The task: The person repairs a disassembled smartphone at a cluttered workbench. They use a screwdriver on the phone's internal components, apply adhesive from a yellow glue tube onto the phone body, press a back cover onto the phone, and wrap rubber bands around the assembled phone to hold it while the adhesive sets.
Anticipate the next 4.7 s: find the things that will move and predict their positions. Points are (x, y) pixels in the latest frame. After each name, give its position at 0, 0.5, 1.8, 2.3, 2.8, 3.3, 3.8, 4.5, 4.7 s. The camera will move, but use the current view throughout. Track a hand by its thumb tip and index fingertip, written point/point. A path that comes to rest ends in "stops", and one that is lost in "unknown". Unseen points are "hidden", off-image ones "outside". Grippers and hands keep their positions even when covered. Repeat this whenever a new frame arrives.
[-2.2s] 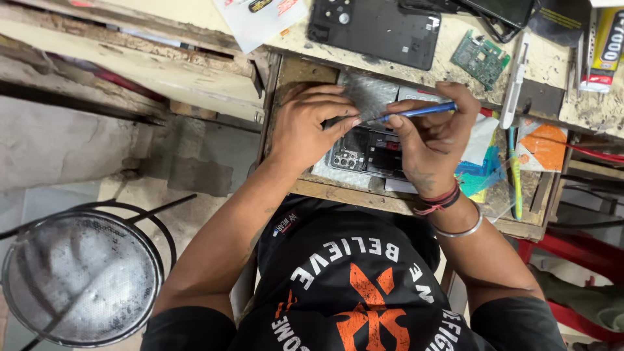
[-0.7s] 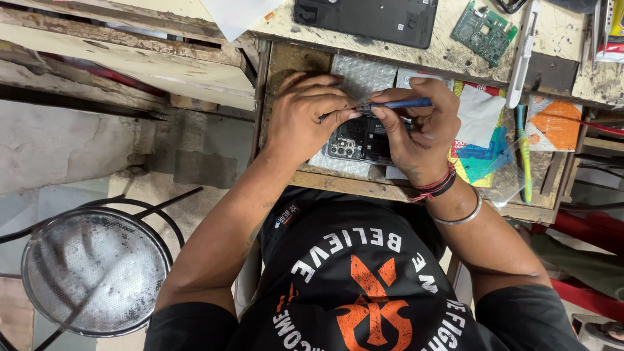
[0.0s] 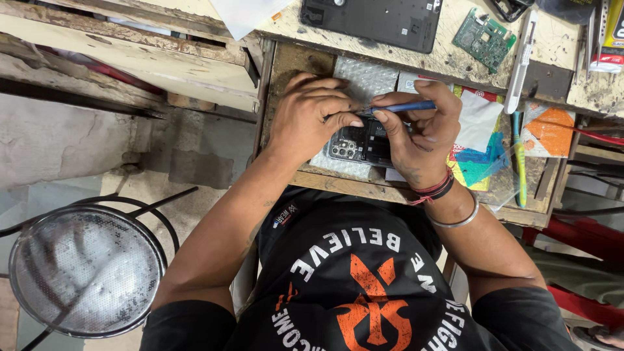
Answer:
blue precision screwdriver: (398, 107) (390, 127) (373, 137) (369, 140) (421, 139) outside outside (510, 144) (524, 137)
left hand: (361, 124)/(351, 107) (340, 115)/(338, 93) (345, 116)/(346, 96) (347, 117)/(348, 97) (353, 137)/(352, 119) (382, 153)/(382, 130) (391, 164)/(381, 127) (418, 169)/(403, 148) (431, 162)/(417, 143)
right hand: (381, 113)/(421, 89) (371, 133)/(408, 96) (358, 147)/(361, 121) (364, 152)/(371, 120) (392, 149)/(436, 101) outside (541, 4)/outside (473, 154)/(557, 100) (491, 150)/(572, 94)

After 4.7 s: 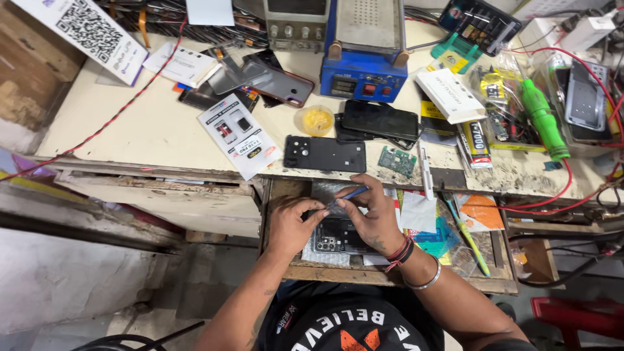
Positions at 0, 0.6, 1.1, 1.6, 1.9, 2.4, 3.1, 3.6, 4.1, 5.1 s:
blue precision screwdriver: (349, 195) (343, 195) (343, 193) (325, 218) (321, 223) (308, 229) (310, 225) (317, 225) (314, 228) (322, 147)
left hand: (327, 213)/(320, 206) (323, 211)/(317, 206) (315, 211)/(309, 195) (301, 208)/(298, 194) (301, 209)/(298, 196) (301, 209)/(298, 196) (301, 206)/(299, 196) (303, 206)/(302, 196) (301, 207)/(300, 196) (296, 210)/(294, 199)
right hand: (342, 203)/(355, 179) (337, 201)/(348, 180) (338, 196)/(349, 174) (319, 223)/(325, 202) (317, 229)/(321, 208) (311, 236)/(306, 225) (307, 230)/(305, 216) (313, 233)/(312, 212) (311, 237)/(309, 216) (312, 149)/(329, 136)

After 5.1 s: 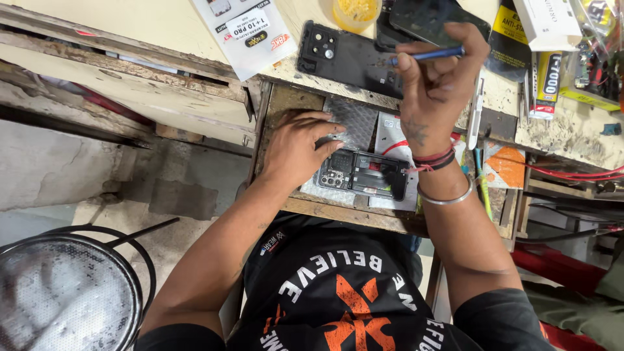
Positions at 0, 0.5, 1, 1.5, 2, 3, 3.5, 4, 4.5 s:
blue precision screwdriver: (425, 56) (398, 124) (390, 125) (387, 128) (400, 129) (357, 174) (342, 180) (334, 179) (333, 178)
left hand: (341, 146)/(340, 129) (351, 154)/(345, 129) (346, 143)/(342, 134) (348, 144)/(341, 137) (349, 149)/(343, 128) (338, 145)/(337, 127) stops
right hand: (404, 55)/(448, 36) (382, 126)/(417, 104) (376, 128)/(410, 106) (374, 132)/(406, 105) (381, 131)/(417, 110) (344, 182)/(358, 156) (347, 189)/(338, 172) (338, 186)/(332, 170) (337, 185)/(334, 167)

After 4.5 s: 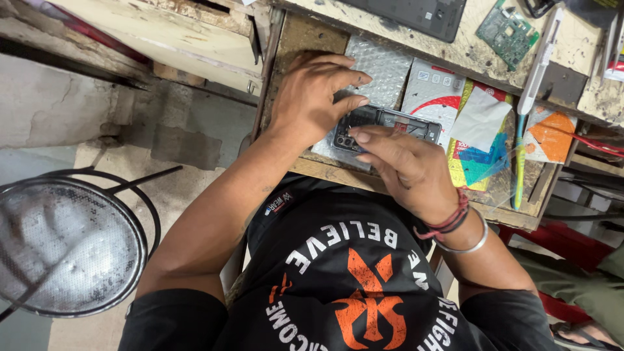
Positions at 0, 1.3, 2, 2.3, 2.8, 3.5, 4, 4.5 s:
blue precision screwdriver: (361, 149) (373, 150) (364, 149) hidden hidden hidden outside outside
left hand: (365, 102)/(365, 80) (364, 103)/(365, 82) (366, 101)/(367, 80) (365, 104)/(365, 83) (370, 103)/(371, 82) (383, 107)/(384, 84) (392, 102)/(393, 83) (399, 80)/(400, 68)
right hand: (364, 158)/(364, 137) (361, 158)/(368, 139) (358, 156)/(368, 136) (363, 160)/(364, 142) (365, 158)/(375, 140) (382, 168)/(393, 148) (584, 90)/(623, 72) outside

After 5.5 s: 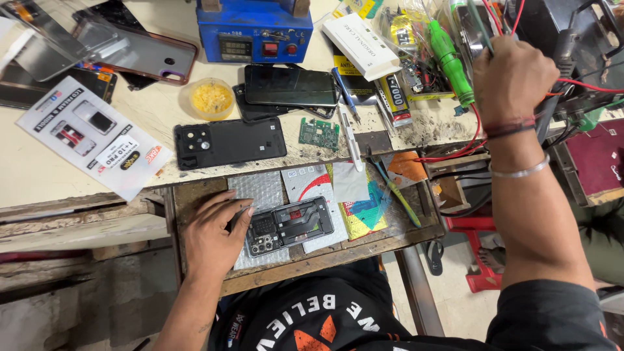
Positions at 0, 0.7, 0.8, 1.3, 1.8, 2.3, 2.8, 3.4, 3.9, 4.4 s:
grey-blue phone back cover: (481, 24) (333, 293) (324, 285) (327, 270) (326, 273) (333, 281) (340, 286) (343, 294) (339, 292) (340, 300)
left hand: (250, 208)/(246, 201) outside/(291, 243) (317, 347)/(287, 245) (333, 303)/(311, 263) (337, 316)/(316, 265) (345, 317)/(318, 263) (348, 321)/(329, 258) (354, 330)/(337, 264) (349, 331)/(338, 262) (343, 330)/(330, 260)
right hand: (490, 56)/(493, 56) (371, 271)/(375, 279) (362, 266)/(364, 273) (336, 327)/(335, 310) (335, 329)/(339, 317) (343, 342)/(348, 327) (354, 345)/(355, 332) (361, 330)/(365, 320) (360, 322)/(373, 313) (371, 329)/(387, 321)

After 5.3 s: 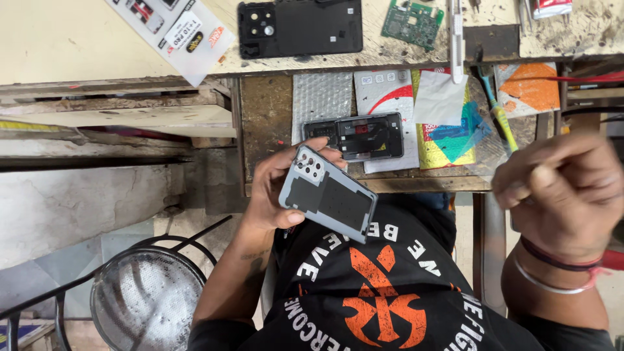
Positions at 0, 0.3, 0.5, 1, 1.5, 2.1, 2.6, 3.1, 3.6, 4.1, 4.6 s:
grey-blue phone back cover: (329, 195) (326, 202) (328, 204) (351, 208) (344, 208) (311, 193) (303, 169) (354, 188) (447, 124) (420, 108) (420, 108)
left hand: (297, 215)/(307, 148) (294, 217)/(330, 144) (301, 226)/(332, 148) (351, 244)/(356, 159) (337, 252)/(353, 175) (260, 198)/(312, 126) (240, 175)/(294, 97) (302, 210)/(349, 131) (315, 163)/(300, 91) (307, 161)/(298, 98) (300, 157)/(288, 93)
right hand: (534, 173)/(537, 166) (416, 258)/(403, 243) (406, 260)/(395, 250) (360, 193)/(364, 177) (420, 135)/(427, 139) (408, 235)/(390, 227) (423, 234)/(411, 213) (406, 211)/(392, 205) (479, 159)/(469, 153) (486, 109)/(501, 93) outside

